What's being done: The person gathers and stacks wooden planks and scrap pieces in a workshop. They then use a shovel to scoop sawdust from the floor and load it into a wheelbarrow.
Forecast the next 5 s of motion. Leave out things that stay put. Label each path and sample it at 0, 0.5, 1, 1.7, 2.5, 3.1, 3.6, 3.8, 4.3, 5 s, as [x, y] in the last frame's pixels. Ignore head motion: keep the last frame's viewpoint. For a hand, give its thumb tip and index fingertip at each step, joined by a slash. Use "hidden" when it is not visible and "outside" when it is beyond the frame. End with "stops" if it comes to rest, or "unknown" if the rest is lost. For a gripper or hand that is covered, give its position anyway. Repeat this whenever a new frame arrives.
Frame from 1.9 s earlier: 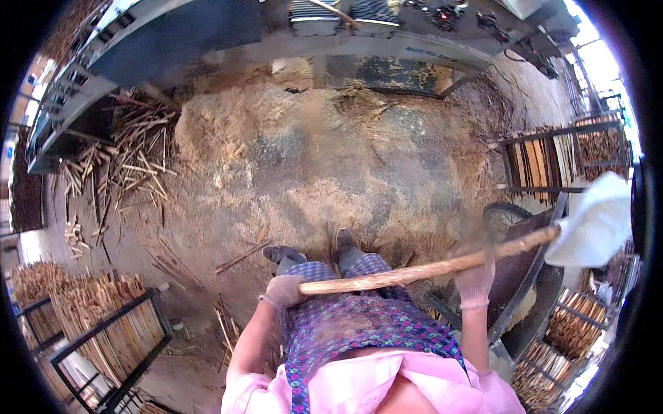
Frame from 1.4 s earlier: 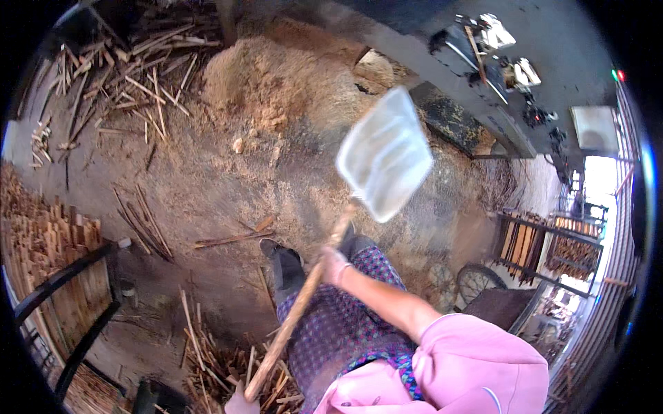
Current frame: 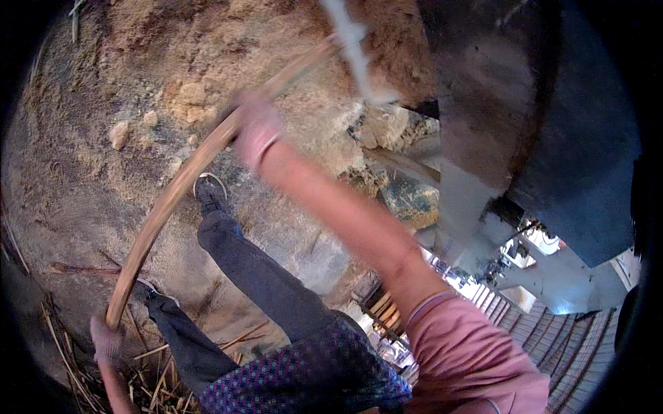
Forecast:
white scoop shovel with wooden handle: [295, 69] [322, 90] [251, 134] [211, 330] [405, 384] outside outside [396, 400] [157, 346] [135, 155]
left hand: [115, 327]/[107, 315] [166, 271]/[160, 254] [150, 362]/[139, 357] outside outside outside outside/[264, 413] outside outside [113, 375]/[99, 366]
right hand: [236, 95]/[231, 105] [340, 55]/[333, 61] [188, 192]/[190, 201] [164, 351]/[167, 354] [390, 393]/[386, 395] outside [361, 408]/[355, 409] [376, 396]/[368, 396] [140, 357]/[140, 356] [109, 209]/[113, 209]

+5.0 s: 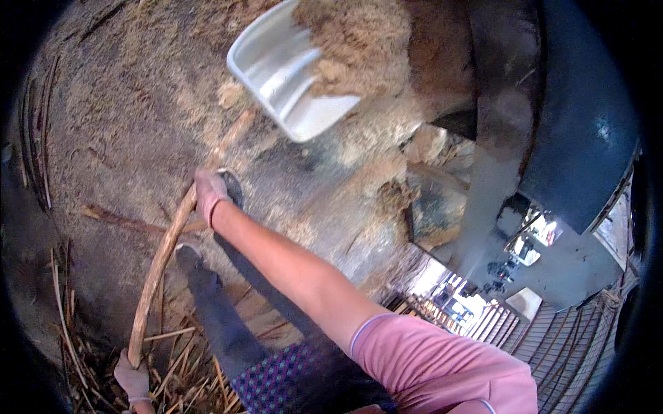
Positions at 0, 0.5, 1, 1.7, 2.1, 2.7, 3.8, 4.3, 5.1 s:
white scoop shovel with wooden handle: [240, 126] [321, 92] [381, 68] [299, 124] [278, 253] [415, 362] outside [420, 377] [299, 198]
left hand: [141, 364]/[123, 351] [171, 326]/[160, 313] [210, 230]/[199, 205] [157, 360]/[141, 345] outside outside [371, 402]/[383, 397] outside outside/[203, 407]
right hand: [194, 171]/[194, 175] [275, 122]/[271, 127] [395, 36]/[389, 42] [241, 162]/[239, 170] [226, 282]/[216, 278] [385, 366]/[382, 367] [383, 406]/[381, 407] [392, 381]/[387, 383] [246, 252]/[236, 255]

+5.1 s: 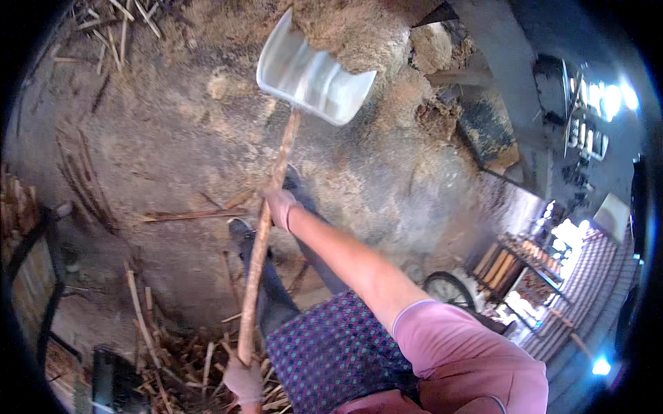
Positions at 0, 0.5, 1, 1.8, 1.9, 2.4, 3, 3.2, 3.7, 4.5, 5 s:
white scoop shovel with wooden handle: [290, 131] [292, 125] [303, 69] [305, 84] [289, 120] [345, 215] [505, 314] [490, 335] [472, 327] [481, 326] [481, 326]
dark metal wheelbarrow: [471, 308] [471, 308] [471, 308] [471, 308] [471, 308] [471, 308] [471, 308] [471, 308] [471, 308] [457, 360] [443, 353]
left hand: [255, 364]/[238, 356] [225, 340]/[213, 330] [198, 297]/[188, 288] [225, 308]/[211, 300] [217, 347]/[205, 337] [192, 399]/[186, 391] [397, 372]/[422, 361] [477, 382]/[497, 378] [506, 387]/[526, 384] [516, 331]/[525, 332] [506, 313]/[517, 301]
right hand: [259, 195]/[255, 201] [244, 193]/[241, 201] [243, 123]/[243, 133] [255, 140]/[256, 147] [238, 189]/[238, 195] [282, 282]/[283, 285] [511, 367]/[508, 364] [501, 376]/[499, 375] [513, 361]/[514, 356] [440, 389]/[427, 402] [425, 390]/[412, 404]

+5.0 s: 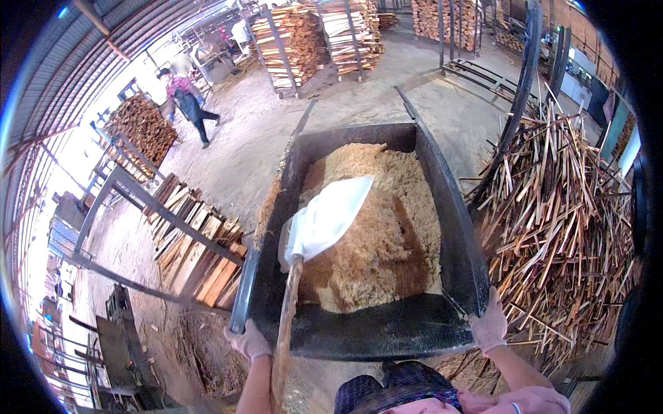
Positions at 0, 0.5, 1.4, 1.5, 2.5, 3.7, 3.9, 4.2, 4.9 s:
dark metal wheelbarrow: [363, 238] [358, 231] [361, 187] [362, 187] [389, 117] [421, 69] [422, 67] [429, 62] [423, 53]
left hand: [249, 320]/[224, 328] [249, 316]/[227, 318] [248, 246]/[230, 247] [250, 243]/[232, 244] [295, 148]/[279, 151] [360, 88]/[349, 87] [364, 83]/[354, 83] [372, 79]/[362, 78] [382, 61]/[371, 59]
right hand: [473, 319]/[498, 288] [466, 328]/[490, 300] [432, 297]/[461, 279] [433, 294]/[462, 276] [437, 183]/[459, 172] [457, 98]/[469, 97] [456, 92]/[467, 91] [458, 86]/[467, 84] [460, 75]/[466, 74]

